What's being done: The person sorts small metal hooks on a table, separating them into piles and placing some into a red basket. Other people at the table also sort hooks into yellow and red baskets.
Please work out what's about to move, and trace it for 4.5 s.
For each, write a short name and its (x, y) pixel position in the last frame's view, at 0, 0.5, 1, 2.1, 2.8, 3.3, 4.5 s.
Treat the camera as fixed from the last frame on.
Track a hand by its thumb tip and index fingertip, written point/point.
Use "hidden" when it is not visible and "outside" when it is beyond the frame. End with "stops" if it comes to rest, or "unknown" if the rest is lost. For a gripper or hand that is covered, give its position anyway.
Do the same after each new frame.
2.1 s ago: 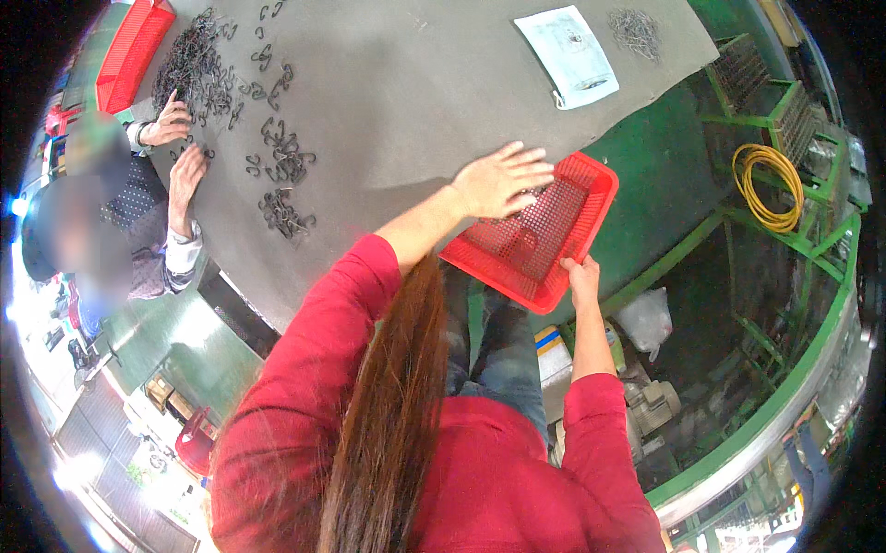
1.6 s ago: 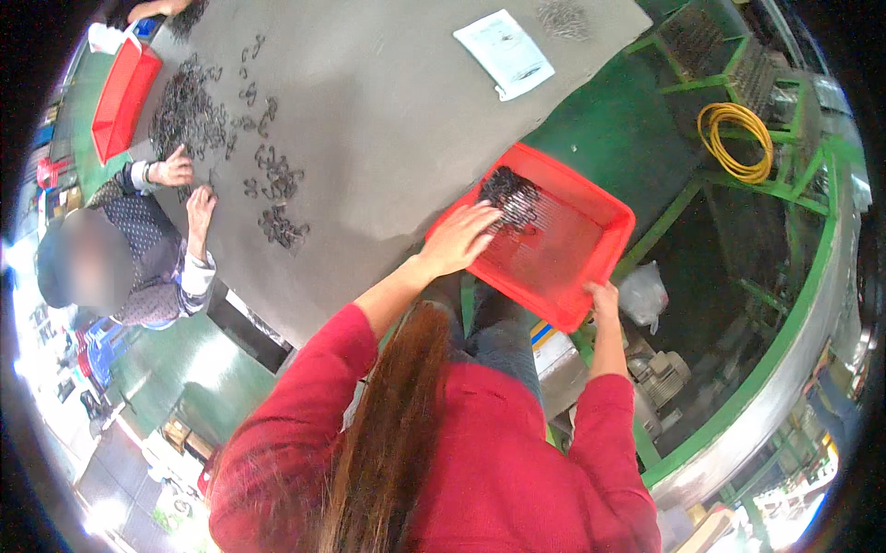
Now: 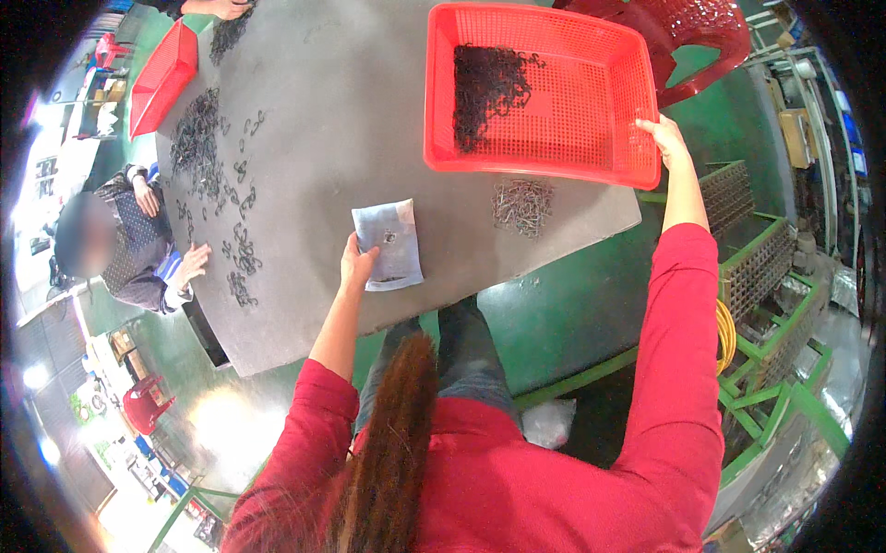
light blue pouch: (388, 245) (384, 246) (279, 277) (402, 261) stops
small pile of metal pins: (522, 206) (517, 207) (399, 247) (257, 345) (205, 339) hidden hidden
loose group of black hooks: (242, 265) (242, 265) (242, 265) (242, 265) (242, 265) (242, 265) (263, 269)
left hand: (376, 248)/(362, 230) (370, 252)/(358, 235) (270, 280)/(265, 261) (248, 394)/(245, 387) (263, 423)/(264, 419) (248, 420)/(248, 415) (238, 310)/(234, 299)
right hand: (637, 120)/(636, 115) (501, 239)/(540, 192) (384, 267)/(381, 239) (266, 355)/(253, 346) (201, 328)/(198, 325) (209, 315)/(202, 302) (286, 262)/(278, 238)

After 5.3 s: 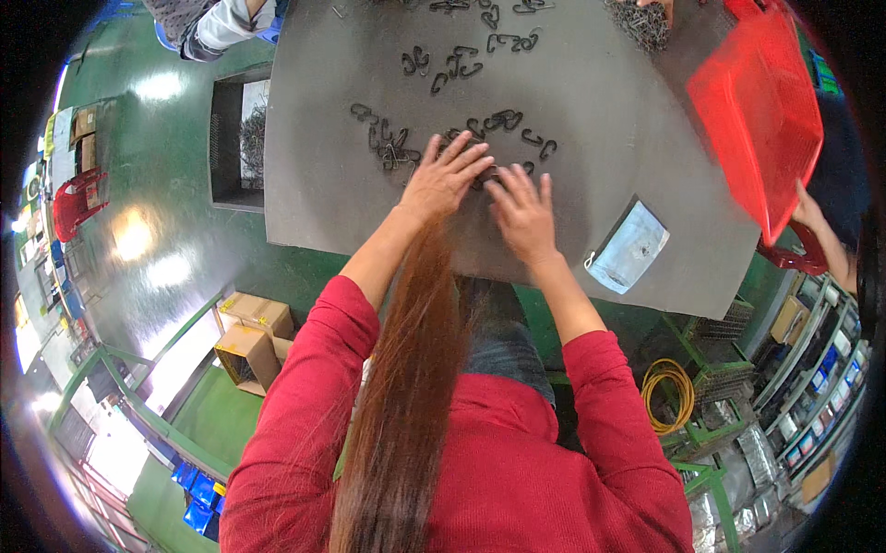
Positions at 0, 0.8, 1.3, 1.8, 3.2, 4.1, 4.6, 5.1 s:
large pile of metal pins: (638, 21) (638, 21) (635, 67) (646, 81) (213, 156) hidden hidden hidden
few stray metal pins: hidden hidden hidden hidden hidden (636, 62) (628, 51) (605, 91)
left hand: (463, 179)/(484, 156) (445, 128)/(445, 107) (617, 50)/(601, 26) (633, 61)/(640, 56) (206, 144)/(212, 134) (317, 176)/(324, 165) (339, 222)/(346, 214) (361, 220)/(367, 212)
right hand: (500, 204)/(499, 181) (591, 126)/(612, 113) (655, 80)/(661, 73) (656, 89)/(644, 73) (235, 114)/(241, 102) (611, 150)/(610, 143) (621, 40)/(646, 31) (591, 76)/(595, 50)

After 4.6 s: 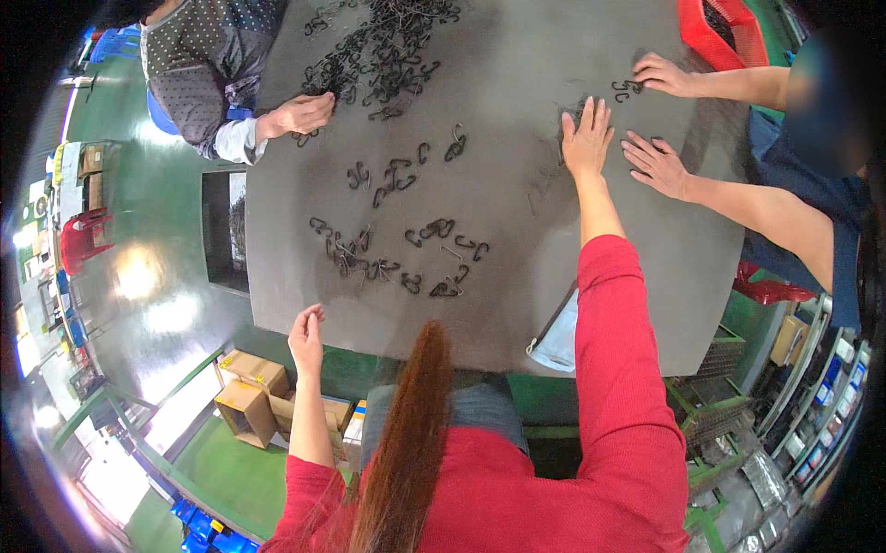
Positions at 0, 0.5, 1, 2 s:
few stray metal pins: (570, 127) (542, 180) (507, 297) hidden
left hand: (311, 314)/(317, 306) (329, 313)/(334, 305) (307, 317)/(313, 309) (250, 378)/(253, 372)
right hand: (564, 116)/(591, 99) (531, 163)/(534, 135) (499, 296)/(503, 275) (224, 270)/(216, 257)

